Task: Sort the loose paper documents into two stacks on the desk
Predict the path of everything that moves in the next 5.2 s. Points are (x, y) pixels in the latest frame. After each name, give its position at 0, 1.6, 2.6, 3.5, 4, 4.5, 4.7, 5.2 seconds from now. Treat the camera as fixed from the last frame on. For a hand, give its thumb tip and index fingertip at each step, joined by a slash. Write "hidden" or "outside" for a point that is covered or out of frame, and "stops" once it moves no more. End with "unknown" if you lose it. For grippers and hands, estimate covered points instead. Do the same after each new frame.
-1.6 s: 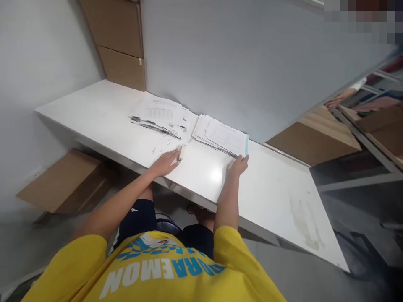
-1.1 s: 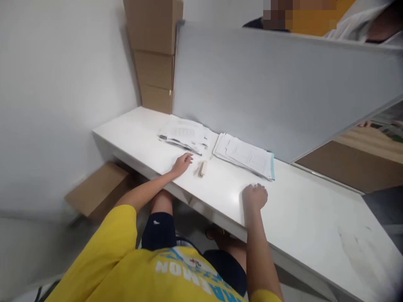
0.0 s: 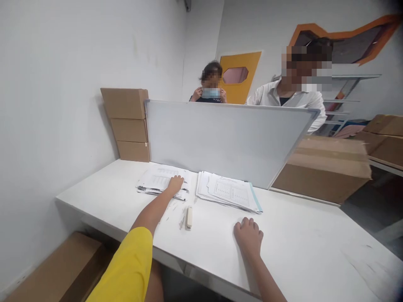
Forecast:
white sheet with printed table: (162, 179) (212, 205) (230, 246) (234, 253) (221, 247) (220, 251) (220, 252) (215, 260)
white sheet with printed table: hidden hidden (247, 226) (250, 252) (240, 249) (259, 234) (256, 242) (266, 268)
left hand: (179, 184)/(182, 182) (221, 222)/(223, 225) (234, 240)/(233, 224) (218, 225)/(211, 227) (212, 220)/(208, 220) unknown
right hand: (241, 223)/(242, 221) (248, 215)/(237, 219) (255, 243)/(252, 235) (274, 253)/(268, 249) (265, 251)/(261, 247) (290, 258)/(284, 243) (282, 257)/(282, 247) (293, 283)/(309, 271)

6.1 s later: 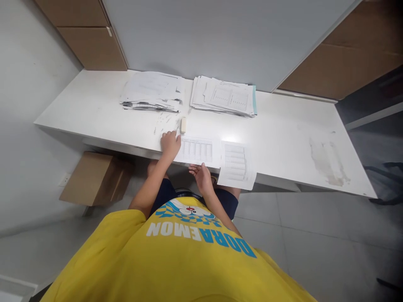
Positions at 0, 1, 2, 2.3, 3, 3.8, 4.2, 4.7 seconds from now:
white sheet with printed table: (198, 151) (198, 150) (237, 55) (225, 90) (227, 95) stops
white sheet with printed table: (237, 165) (241, 161) (239, 145) (239, 144) (239, 144) hidden hidden hidden
white sheet with printed text: (153, 87) (153, 87) (153, 87) (153, 87) (154, 82) (235, 149) (226, 152) (206, 160)
left hand: (179, 135)/(179, 136) (184, 137)/(189, 126) (225, 81)/(237, 60) (223, 113)/(229, 97) (172, 97)/(170, 92) (215, 139)/(222, 140) (196, 163)/(199, 162) (194, 156)/(193, 154)
right hand: (203, 162)/(195, 166) (222, 164)/(223, 155) (232, 147)/(228, 150) (225, 145)/(229, 139) (224, 150)/(219, 146) (225, 166)/(230, 153) (227, 169)/(220, 160) (225, 166)/(235, 154)

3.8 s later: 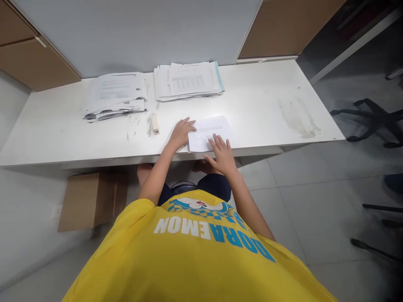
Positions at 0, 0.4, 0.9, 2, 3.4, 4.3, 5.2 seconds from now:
cream stapler: (154, 123) (154, 123) (154, 123) (154, 123) (152, 130) stops
white sheet with printed text: (210, 134) (202, 139) (185, 154) (178, 144) (269, 32) (189, 83) (189, 83)
left hand: (190, 130)/(197, 129) (177, 159)/(180, 157) (173, 153)/(173, 151) (157, 141)/(152, 131) (158, 139)/(153, 128) (161, 139)/(156, 129) (160, 140)/(155, 131)
right hand: (206, 154)/(207, 140) (209, 155)/(200, 149) (205, 154)/(212, 139) (186, 157)/(180, 148) (238, 78)/(235, 56) (196, 116)/(194, 116) (179, 115)/(177, 108)

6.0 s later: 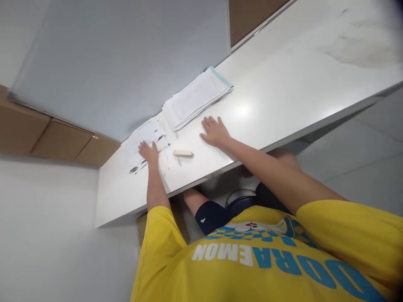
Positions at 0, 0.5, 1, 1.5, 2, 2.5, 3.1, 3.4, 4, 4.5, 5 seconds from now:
text sheet paired with bordered certificate: (144, 140) (147, 140) (163, 132) (155, 129) (169, 137) (167, 138) (166, 138) (168, 139) (168, 141) (168, 156) (181, 185)
left hand: (154, 142)/(145, 140) (159, 141)/(148, 141) (167, 146)/(159, 137) (155, 145)/(154, 143) (171, 149)/(160, 143) (164, 149)/(159, 145) (158, 153)/(151, 144) (158, 156)/(156, 147) (161, 161)/(158, 151) (157, 177)/(155, 172) (171, 214)/(167, 208)
right hand: (201, 134)/(202, 121) (202, 134)/(205, 121) (203, 135)/(203, 123) (203, 135)/(204, 124) (207, 139)/(207, 131) unknown

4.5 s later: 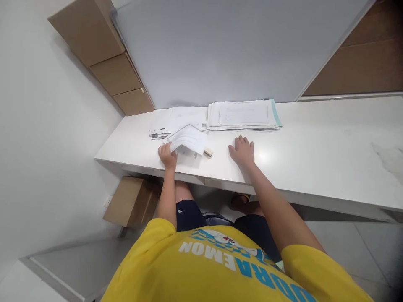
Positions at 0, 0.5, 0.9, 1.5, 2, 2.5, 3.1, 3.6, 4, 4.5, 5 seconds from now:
text sheet paired with bordered certificate: (188, 140) (185, 167) (241, 199) (227, 190) (217, 185) (216, 176) (220, 175) stops
left hand: (170, 149)/(171, 144) (166, 180)/(165, 175) (200, 184)/(204, 176) (202, 190)/(205, 183) (194, 186)/(197, 179) (194, 189)/(200, 177) (193, 188)/(204, 176) stops
right hand: (230, 146)/(234, 140) (236, 149)/(231, 151) (266, 149)/(250, 150) (247, 156)/(242, 157) (242, 160)/(236, 164) (243, 159)/(240, 151) (243, 158)/(240, 152) (243, 160)/(239, 157) stops

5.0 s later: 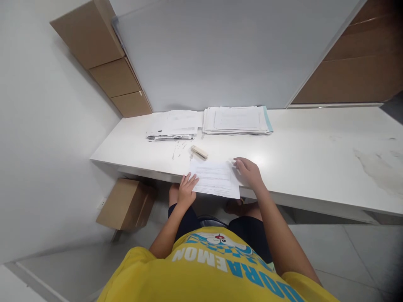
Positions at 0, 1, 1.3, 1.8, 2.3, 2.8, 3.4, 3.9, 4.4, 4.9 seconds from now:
cream stapler: (200, 153) (200, 153) (200, 153) (200, 153) (200, 153) (200, 153) (200, 153) (200, 149) (200, 148) (198, 145)
text sheet paired with bordered certificate: (215, 179) (215, 178) (215, 179) (222, 177) (232, 161) (230, 156) (229, 156) (231, 156) (233, 155) (239, 123)
left hand: (189, 191)/(200, 179) (189, 191)/(200, 179) (190, 191)/(200, 179) (198, 190)/(208, 179) (216, 185)/(223, 175) (218, 177)/(219, 169) (212, 171)/(215, 166) (202, 157)/(211, 150) (200, 157)/(210, 151) (205, 152)/(203, 142)
right hand: (238, 161)/(233, 161) (238, 161)/(233, 161) (238, 160)/(233, 161) (245, 191)/(244, 201) (258, 168)/(258, 169) (256, 155)/(257, 157) (254, 154)/(253, 154) (258, 155)/(259, 157) (258, 156)/(258, 158) (261, 135)/(264, 137)

